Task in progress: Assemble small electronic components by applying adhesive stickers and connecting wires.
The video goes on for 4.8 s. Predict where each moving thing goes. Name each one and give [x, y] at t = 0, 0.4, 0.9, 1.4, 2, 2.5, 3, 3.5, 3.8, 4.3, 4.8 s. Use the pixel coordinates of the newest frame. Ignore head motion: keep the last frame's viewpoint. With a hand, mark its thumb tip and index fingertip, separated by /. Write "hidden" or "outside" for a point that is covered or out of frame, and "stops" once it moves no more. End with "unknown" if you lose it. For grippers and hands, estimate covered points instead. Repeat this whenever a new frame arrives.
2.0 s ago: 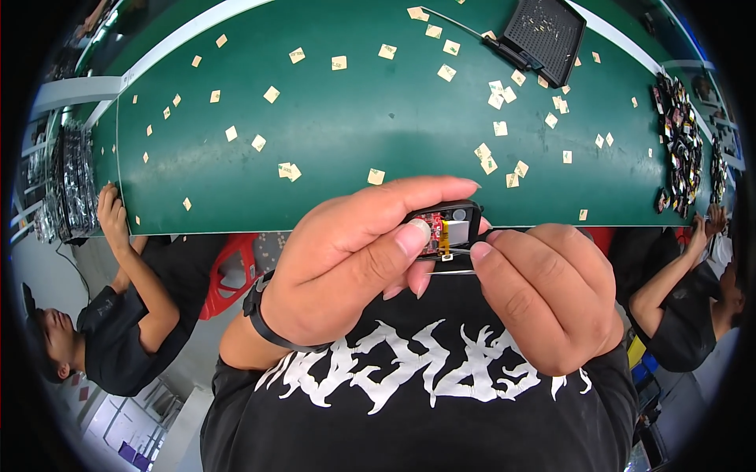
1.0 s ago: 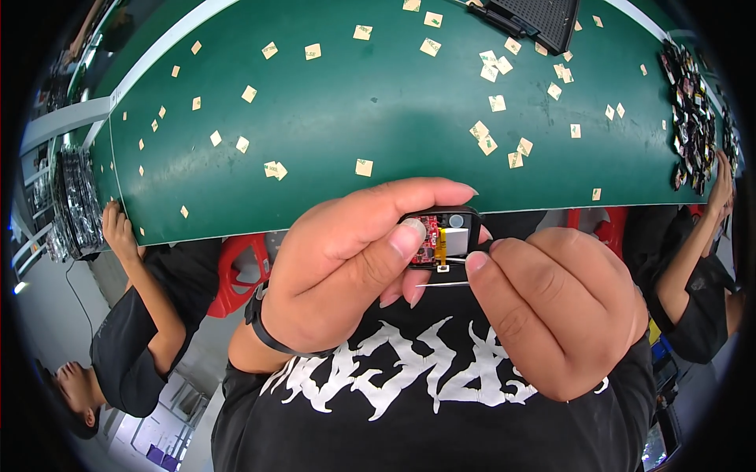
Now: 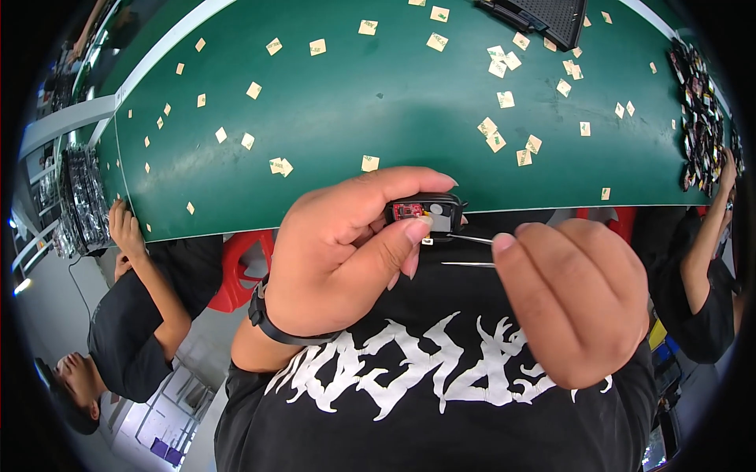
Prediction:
metal tweezers: [482, 253] [470, 271] [460, 273] [467, 273] [462, 278] [463, 281] [465, 283] [468, 285] [461, 286] [461, 292] [487, 276]
black watch case with red circuit board: [426, 216] [430, 221] [436, 237] [438, 238] [433, 245] [440, 245] [444, 247] [445, 249] [444, 248] [447, 255] [431, 228]
left hand: [419, 230]/[430, 183] [410, 234]/[433, 165] [389, 254]/[427, 178] [398, 259]/[432, 186] [402, 265]/[439, 194] [408, 264]/[447, 194] [415, 262]/[451, 198] [416, 251]/[450, 196] [416, 254]/[450, 198] [418, 255]/[453, 204] [413, 232]/[433, 186]
right hand: [514, 270]/[513, 238] [505, 284]/[503, 243] [495, 291]/[490, 253] [501, 297]/[498, 253] [497, 291]/[492, 255] [496, 296]/[491, 262] [495, 299]/[491, 265] [499, 299]/[495, 267] [493, 304]/[489, 265] [492, 308]/[485, 269] [510, 292]/[513, 256]

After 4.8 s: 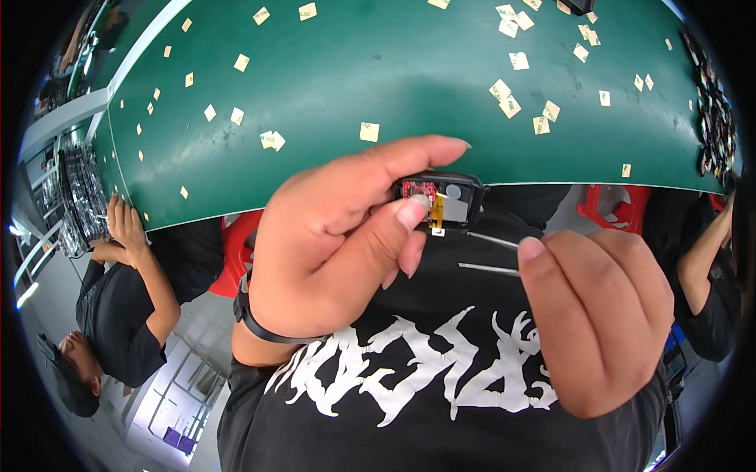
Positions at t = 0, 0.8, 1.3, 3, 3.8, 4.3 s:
metal tweezers: [504, 257] [471, 255] [475, 257] [682, 100] [671, 136] [657, 166]
black watch case with red circuit board: [438, 201] [451, 218] [459, 216] [155, 161] hidden hidden
left hand: [418, 205]/[439, 153] [401, 230]/[448, 152] [400, 227]/[455, 143] [152, 165]/[147, 154] unknown
right hand: [530, 276]/[537, 234] [503, 270]/[504, 229] [509, 274]/[512, 239] [686, 112]/[693, 106] [694, 102]/[698, 95] [676, 100]/[679, 77]

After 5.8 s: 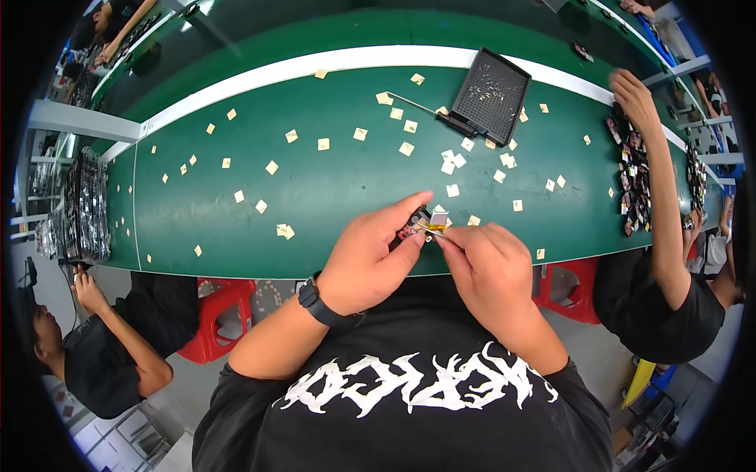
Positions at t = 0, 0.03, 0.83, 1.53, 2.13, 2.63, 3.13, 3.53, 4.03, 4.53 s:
metal tweezers: [436, 234] [437, 235] [444, 245] [452, 244] [443, 243] [447, 244] hidden hidden hidden hidden
black watch case with red circuit board: [416, 224] [416, 225] [409, 231] [406, 233] [409, 239] [405, 240] [408, 244] [402, 238] [392, 225] [386, 244]
left hand: [417, 239]/[428, 197] [417, 241]/[428, 197] [410, 240]/[418, 208] [413, 242]/[421, 225] [410, 245]/[423, 228] [403, 252]/[421, 225] [403, 257]/[426, 224] [402, 251]/[426, 216] [398, 232]/[406, 206] [371, 269]/[413, 215]
right hand: [447, 243]/[453, 238] [447, 245]/[454, 239] [436, 248]/[450, 253] [433, 248]/[454, 252] [429, 245]/[430, 239] [422, 246]/[420, 236] [416, 247]/[427, 233] [410, 233]/[412, 230] [578, 208]/[577, 204] [629, 224]/[637, 214]

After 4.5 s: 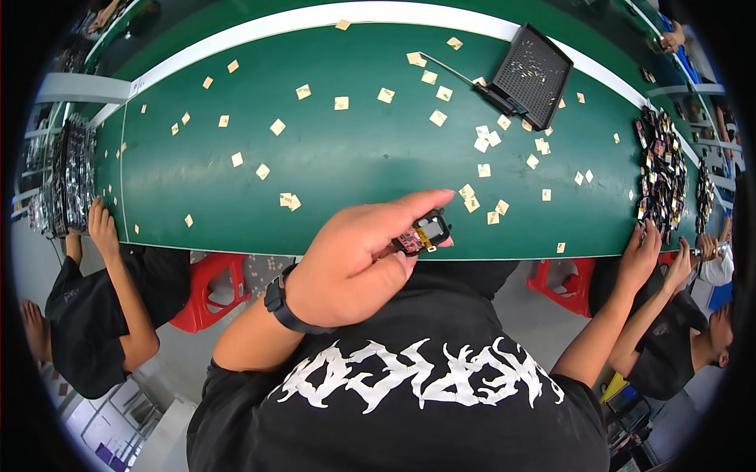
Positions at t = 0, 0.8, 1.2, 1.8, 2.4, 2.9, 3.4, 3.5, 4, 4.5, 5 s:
metal tweezers: hidden hidden hidden hidden [475, 217] [483, 253] [488, 261] [489, 260] [475, 229] [494, 220] [487, 237]
black watch case with red circuit board: [423, 232] [127, 184] [136, 180] [136, 180] [136, 180] [136, 180] [136, 180] [136, 180] hidden hidden hidden
black watch case with red circuit board: hidden hidden [560, 201] [422, 182] [428, 204] [433, 208] [431, 209] [432, 212] [433, 216] [432, 215] [425, 214]
square yellow sticker backing: hidden hidden hidden hidden hidden hidden hidden hidden [435, 216] [486, 193] [475, 218]
left hand: [393, 255]/[446, 196] [123, 186]/[127, 187] [340, 158]/[361, 139] [432, 190]/[436, 157] [430, 216]/[440, 195] [434, 219]/[444, 199] [434, 221]/[444, 202] [435, 224]/[444, 204] [430, 234]/[445, 228] [435, 230]/[444, 222] [428, 224]/[436, 199]
right hand: [640, 227]/[649, 220] [639, 236]/[643, 230] [563, 223]/[579, 209] [485, 210]/[476, 230] [479, 229]/[489, 222] [461, 228]/[471, 222] [465, 225]/[478, 220] [463, 225]/[478, 220] [459, 238]/[475, 231] [481, 226]/[489, 205] [465, 238]/[464, 215]

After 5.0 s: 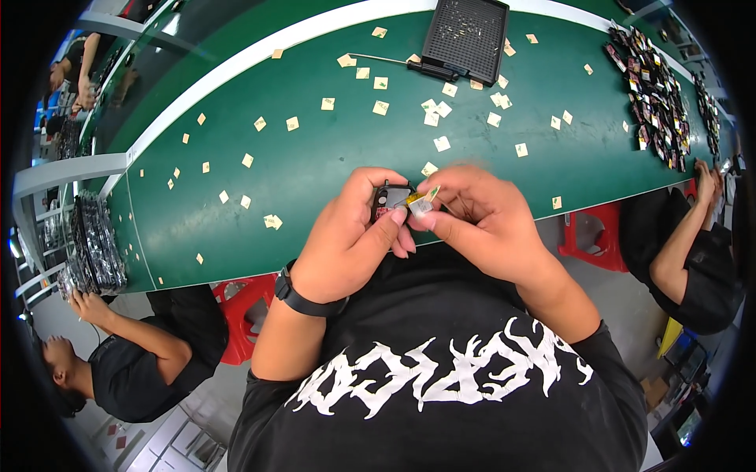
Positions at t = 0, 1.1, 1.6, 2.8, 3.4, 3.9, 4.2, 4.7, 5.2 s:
metal tweezers: [451, 210] hidden hidden [460, 228] [436, 302] [371, 285] [443, 262] [553, 221] [623, 189]
black watch case with red circuit board: [393, 203] [409, 209] [387, 200] [401, 238] [408, 236] [362, 232] [214, 208] [148, 232] [164, 187]
square yellow sticker backing: [432, 194] [458, 173] [438, 179] [457, 218] [417, 310] [351, 288] hidden hidden hidden
left hand: [396, 212]/[401, 186] [405, 225]/[412, 198] [406, 211]/[399, 194] [381, 263]/[416, 197] [374, 271]/[419, 205] [341, 259]/[370, 213] [213, 223]/[207, 201] [148, 233]/[154, 230] [169, 195]/[160, 190]
right hand: [426, 216]/[422, 193] [423, 213]/[427, 199] [414, 199]/[424, 210] [429, 249]/[435, 235] [432, 273]/[415, 251] [388, 273]/[388, 262] [567, 134]/[576, 127] [635, 155]/[644, 152] [609, 183]/[622, 168]

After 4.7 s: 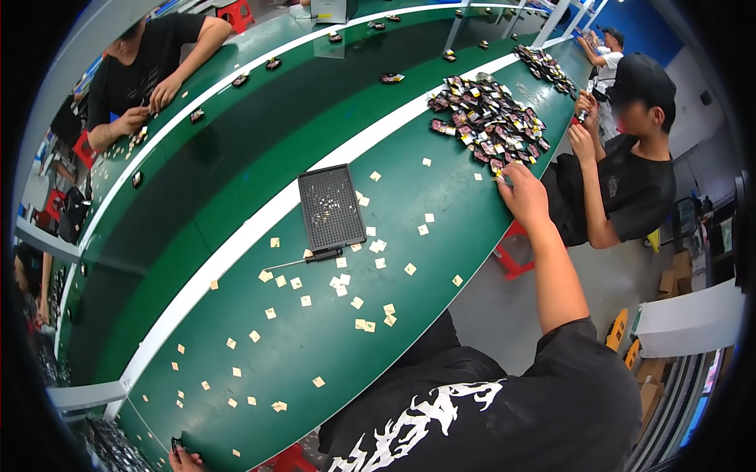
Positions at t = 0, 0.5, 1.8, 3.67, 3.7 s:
metal tweezers: [457, 299] [498, 230] [373, 334] stops
black watch case with red circuit board: [176, 445] [180, 408] [169, 430] stops
black watch case with red circuit board: hidden [470, 216] [321, 298] [330, 298] [330, 299]
left hand: [174, 445]/[176, 442] [183, 413]/[171, 409] [322, 305]/[311, 290] [326, 307]/[321, 295] [326, 307]/[322, 296]
right hand: [500, 182]/[506, 173] [485, 235]/[487, 217] [351, 322]/[363, 317] [353, 315]/[364, 301] [351, 315]/[363, 301]

